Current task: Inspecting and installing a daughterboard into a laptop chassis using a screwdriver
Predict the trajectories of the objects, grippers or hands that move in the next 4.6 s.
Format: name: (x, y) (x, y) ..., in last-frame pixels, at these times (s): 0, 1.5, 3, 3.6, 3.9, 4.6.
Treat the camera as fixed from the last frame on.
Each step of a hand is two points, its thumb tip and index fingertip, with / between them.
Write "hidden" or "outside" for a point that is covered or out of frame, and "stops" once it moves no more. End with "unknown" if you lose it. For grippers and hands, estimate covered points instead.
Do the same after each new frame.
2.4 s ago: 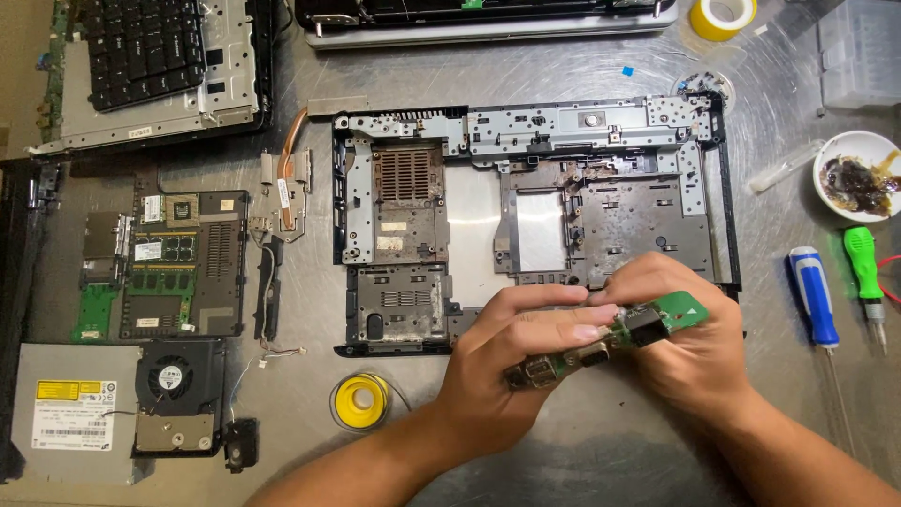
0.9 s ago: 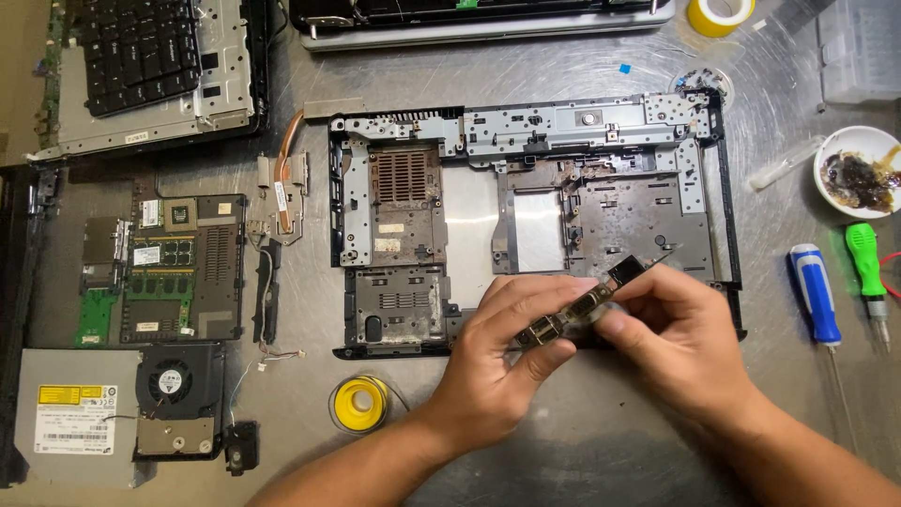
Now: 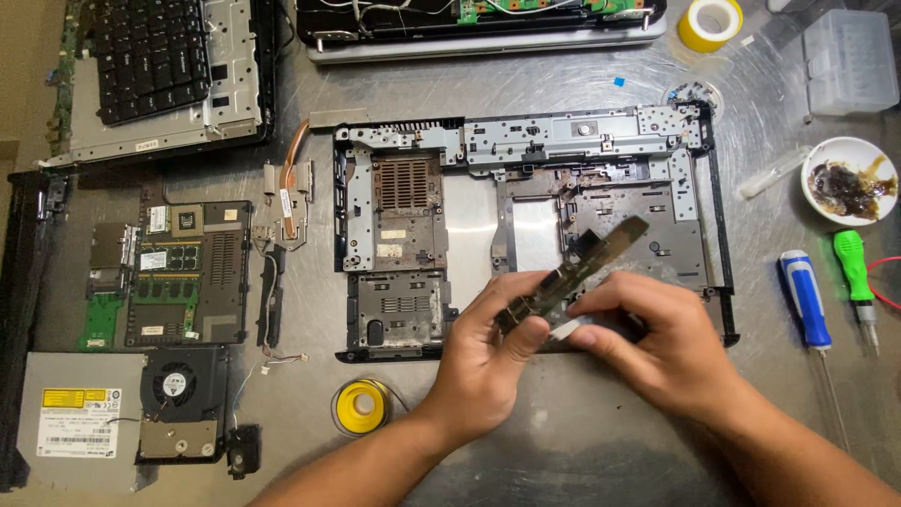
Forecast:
small green daughterboard: (574, 275) (670, 395) (561, 362) (474, 373) (425, 271) (342, 205)
gray-handled screwdriver: (567, 330) hidden (793, 388) stops
left hand: (538, 321)/(554, 279) (579, 404)/(609, 415) (512, 327)/(487, 226) (464, 323)/(429, 202) (297, 212)/(273, 157) (331, 233)/(304, 190)
right hand: (574, 334)/(574, 315) (777, 364)/(762, 334) (651, 414)/(637, 400) (477, 324)/(457, 285) (425, 228)/(411, 173) (350, 166)/(318, 124)

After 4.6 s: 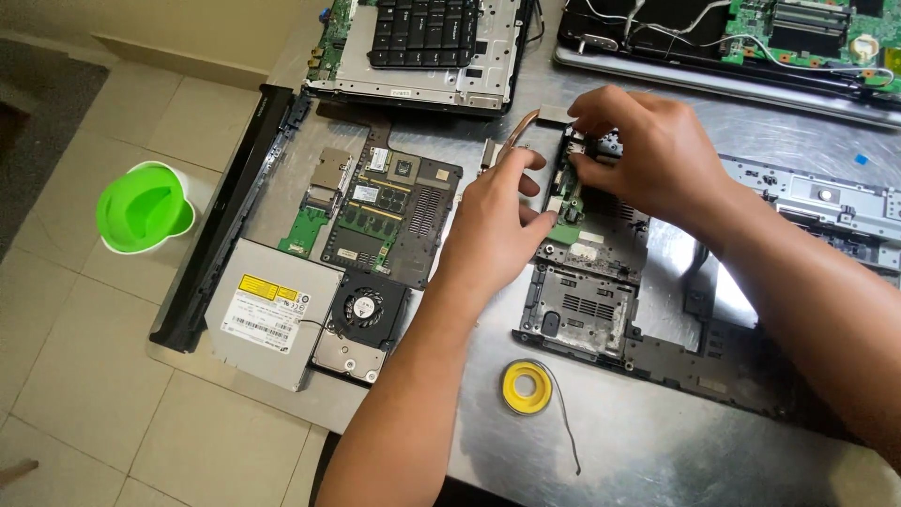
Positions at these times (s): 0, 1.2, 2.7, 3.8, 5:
small green daughterboard: (567, 194) (564, 207) (571, 207) (605, 220) (571, 205)
yellow solder wire spool: (527, 386) (527, 386) (527, 386) outside outside
left hand: (550, 217)/(541, 171) (546, 221)/(559, 168) (566, 218)/(560, 166) (597, 215)/(602, 180) (570, 222)/(573, 171)
right hand: (581, 161)/(577, 116) (559, 167)/(570, 136) (607, 404)/(593, 348) outside (885, 362)/outside

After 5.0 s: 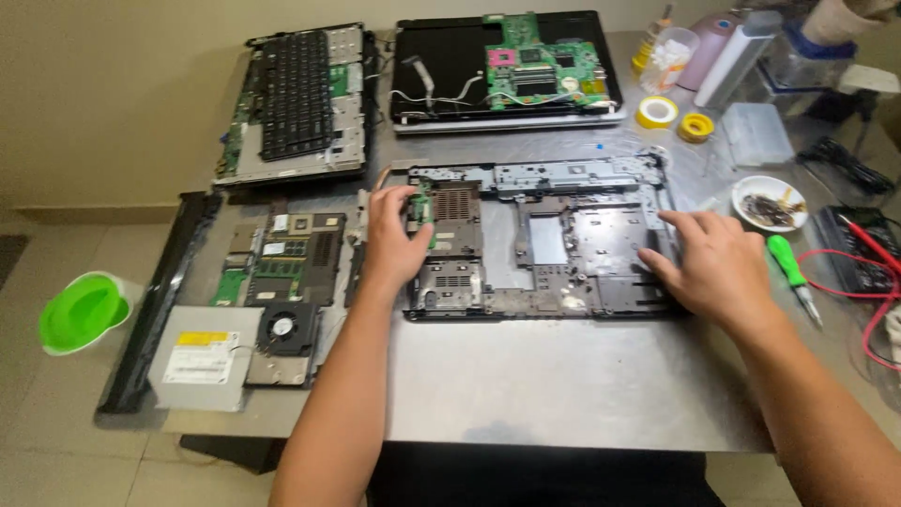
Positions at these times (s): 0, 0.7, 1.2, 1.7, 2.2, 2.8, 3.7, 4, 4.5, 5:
small green daughterboard: (421, 214) (423, 212) (458, 324) (433, 324) (439, 316) stops
laptop bottom chassis: (538, 239) (566, 245) (620, 343) (567, 348) (574, 349) (593, 347) stops
gray-handled screwdriver: (732, 317) (732, 317) (732, 317) (732, 317) (732, 317) (761, 319) (744, 339) (735, 348) stops
left hand: (424, 226)/(414, 191) (408, 224)/(394, 184) (453, 341)/(427, 305) (426, 337)/(406, 304) (428, 333)/(407, 305) (437, 339)/(409, 305) (434, 315)/(421, 275) (442, 327)/(429, 291) (438, 305)/(421, 272) (447, 322)/(443, 276)
right hand: (641, 256)/(664, 214) (681, 267)/(691, 239) (757, 365)/(769, 321) (703, 363)/(724, 315) (762, 331)/(769, 312) (769, 329)/(778, 322) unknown

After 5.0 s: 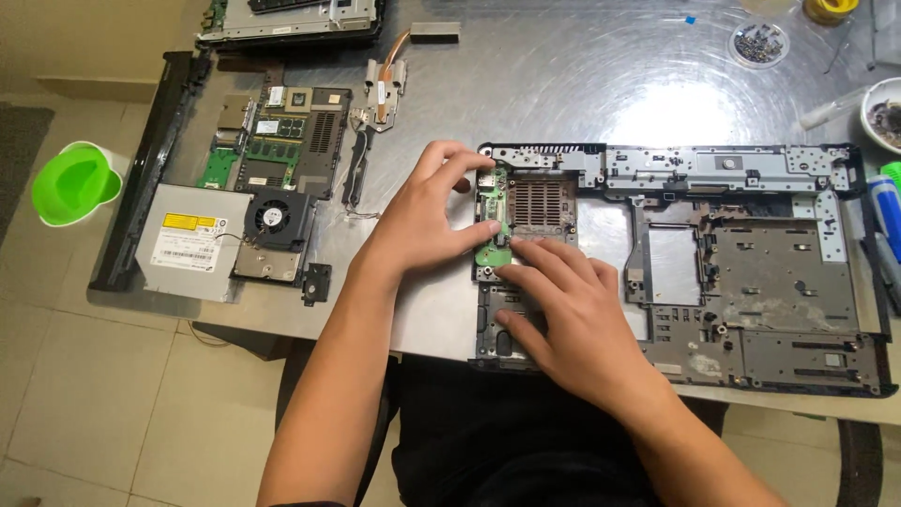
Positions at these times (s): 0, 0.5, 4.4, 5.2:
blue-handled screwdriver: (888, 218) (888, 218) (888, 218) outside
left hand: (493, 227)/(495, 170) (489, 224)/(491, 173) (497, 204)/(501, 178) (517, 221)/(506, 173)
right hand: (500, 317)/(501, 274) (509, 318)/(503, 275) outside outside

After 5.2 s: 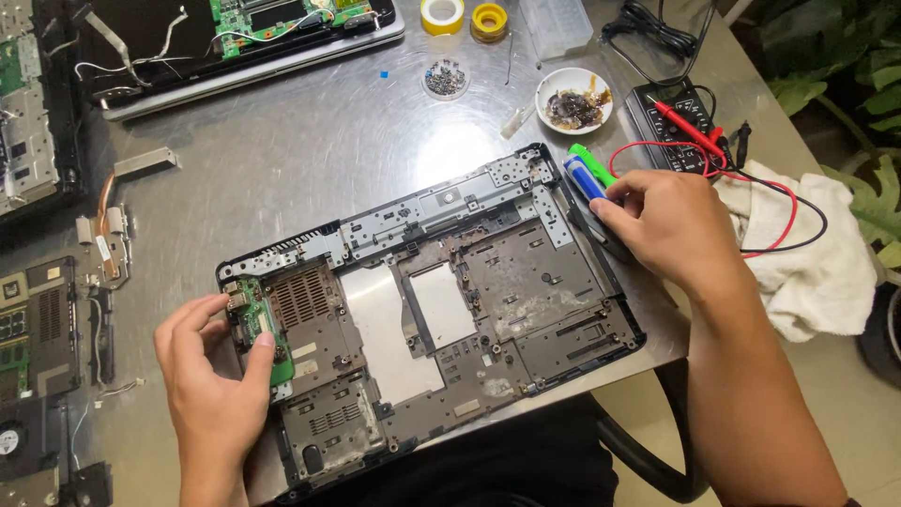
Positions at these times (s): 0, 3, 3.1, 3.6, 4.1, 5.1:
heatsink with copper heat pipe: (107, 232) (99, 240) (103, 239) (125, 231) (139, 232) (114, 237)
blue-handled screwdriver: (586, 183) hidden hidden hidden hidden (575, 201)
left hand: (261, 337)/(225, 298) (53, 272)/(32, 222) (49, 269)/(34, 218) (76, 252)/(72, 207) (111, 265)/(68, 192) (76, 297)/outside
right hand: (596, 208)/(608, 209) (573, 269)/(570, 247) (573, 269)/(570, 247) (575, 288)/(570, 258) (531, 325)/(521, 288) (463, 359)/(453, 333)

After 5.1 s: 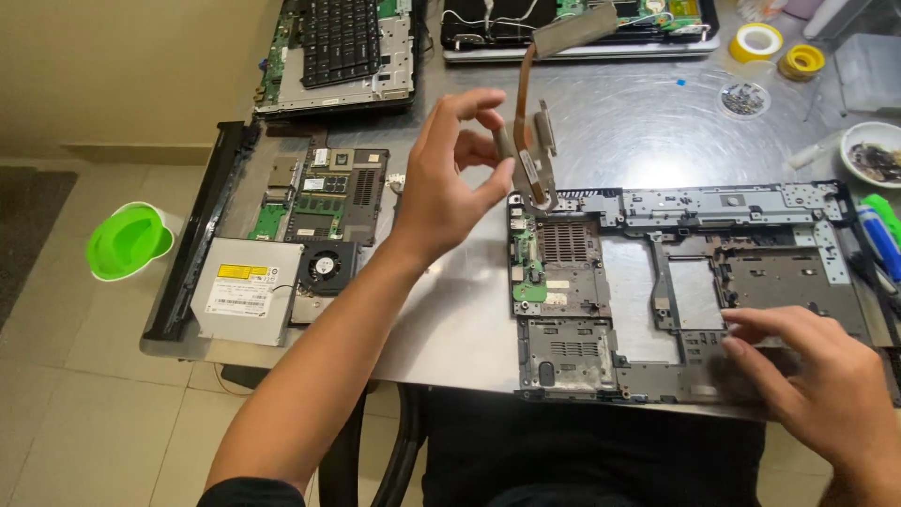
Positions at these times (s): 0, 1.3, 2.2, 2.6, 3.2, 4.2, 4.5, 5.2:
heatsink with copper heat pipe: (528, 134) (698, 355) (468, 142) (434, 136) (423, 143) (417, 138) stops
black cooling fan: (327, 266) (327, 266) (327, 266) (327, 266) (327, 266) (322, 268) (324, 253) (626, 134)
left hand: (509, 164)/(502, 99) (682, 383)/(668, 320) (485, 324)/(482, 302) (491, 348)/(491, 329) (487, 355)/(489, 344) (493, 353)/(491, 346) (497, 353)/(496, 346) (520, 343)/(524, 330)
right hand: (730, 343)/(727, 317) (720, 375)/(722, 350) (471, 128)/(478, 129) (434, 123)/(436, 126) (413, 127)/(423, 136) (320, 300)/(299, 262) (317, 288)/(304, 248) (628, 163)/(613, 104)

